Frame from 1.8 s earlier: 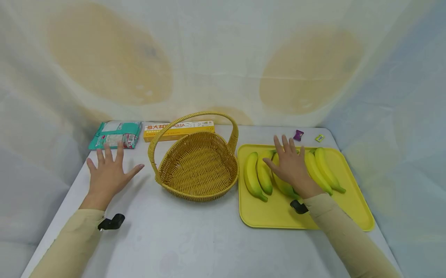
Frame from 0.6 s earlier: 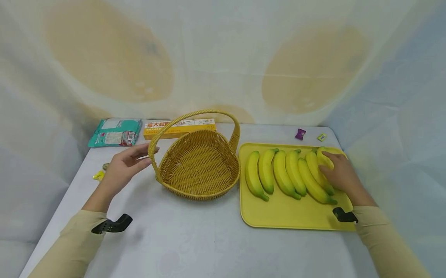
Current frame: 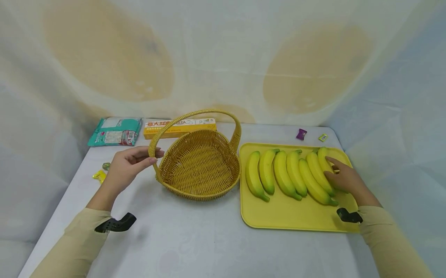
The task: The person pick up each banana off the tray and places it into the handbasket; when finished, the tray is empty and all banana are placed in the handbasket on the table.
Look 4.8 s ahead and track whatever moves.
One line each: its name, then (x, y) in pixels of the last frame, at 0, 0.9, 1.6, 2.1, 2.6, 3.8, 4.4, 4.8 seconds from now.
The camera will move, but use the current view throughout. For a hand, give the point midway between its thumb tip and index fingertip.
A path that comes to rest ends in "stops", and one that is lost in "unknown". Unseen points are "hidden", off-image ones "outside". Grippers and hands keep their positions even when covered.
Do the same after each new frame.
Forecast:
yellow banana: (326, 166) (318, 164) (290, 171) (256, 171) (222, 167) (182, 178) stops
right hand: (326, 163) (320, 161) (293, 168) (259, 171) (218, 162) (182, 173) (188, 165) (218, 162)

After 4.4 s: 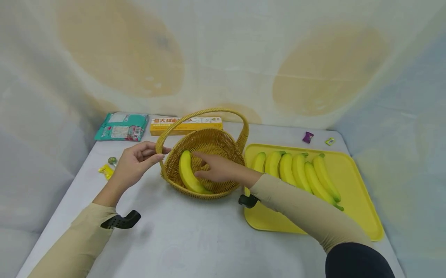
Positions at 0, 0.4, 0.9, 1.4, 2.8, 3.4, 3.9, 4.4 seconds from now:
yellow banana: (325, 178) (325, 178) (325, 178) (325, 178) (314, 177) (287, 181) (252, 181) (220, 164)
right hand: (194, 163) (224, 161) (278, 161) (319, 164) (313, 171) (286, 177) (252, 176) (218, 158)

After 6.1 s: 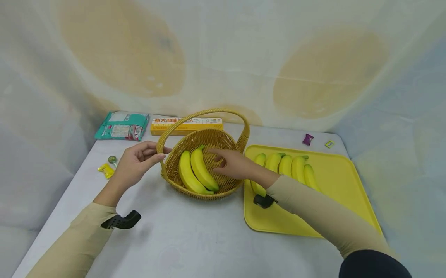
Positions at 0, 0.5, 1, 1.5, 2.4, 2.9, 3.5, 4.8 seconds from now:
yellow banana: (311, 179) (311, 179) (311, 179) (321, 190) (292, 184) (262, 179) (232, 164) (212, 165)
right hand: (211, 160) (262, 171) (310, 179) (313, 185) (288, 178) (262, 176) (225, 157) (208, 159)

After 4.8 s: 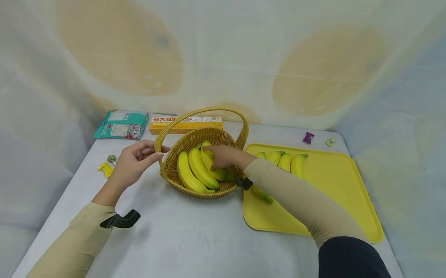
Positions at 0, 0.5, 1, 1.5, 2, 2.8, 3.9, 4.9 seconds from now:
yellow banana: (298, 166) (298, 166) (298, 166) (297, 175) (294, 173) (249, 179) (191, 167) (184, 171)
right hand: (207, 158) (219, 161) (273, 165) (297, 168) (295, 169) (247, 173) (187, 162) (193, 167)

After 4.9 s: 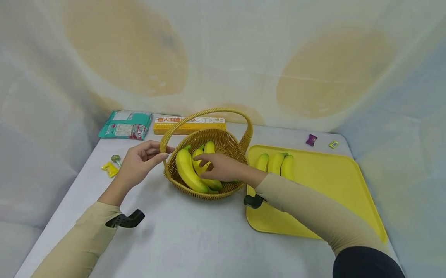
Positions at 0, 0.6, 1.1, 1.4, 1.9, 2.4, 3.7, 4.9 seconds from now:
yellow banana: (288, 168) (288, 168) (290, 180) (291, 181) (281, 181) (250, 175) (199, 164) (200, 164)
right hand: (197, 167) (256, 167) (289, 174) (290, 176) (282, 178) (248, 170) (198, 161) (256, 167)

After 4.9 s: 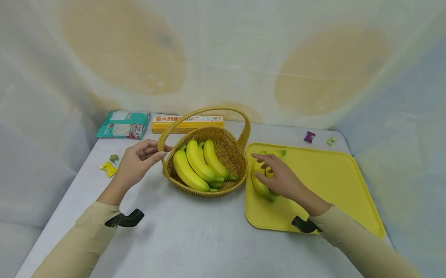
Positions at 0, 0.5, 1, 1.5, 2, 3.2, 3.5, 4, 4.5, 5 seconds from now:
yellow banana: (276, 155) (273, 173) (279, 173) (283, 174) (257, 178) (209, 159) stops
yellow banana: (259, 182) (259, 182) (259, 182) (259, 182) (259, 182) (259, 182) (259, 182) (259, 182) (259, 176) (266, 176)
right hand: (254, 165) (274, 163) (280, 166) (283, 170) (258, 173) (208, 154) (211, 152) (241, 163) (257, 176) (268, 179)

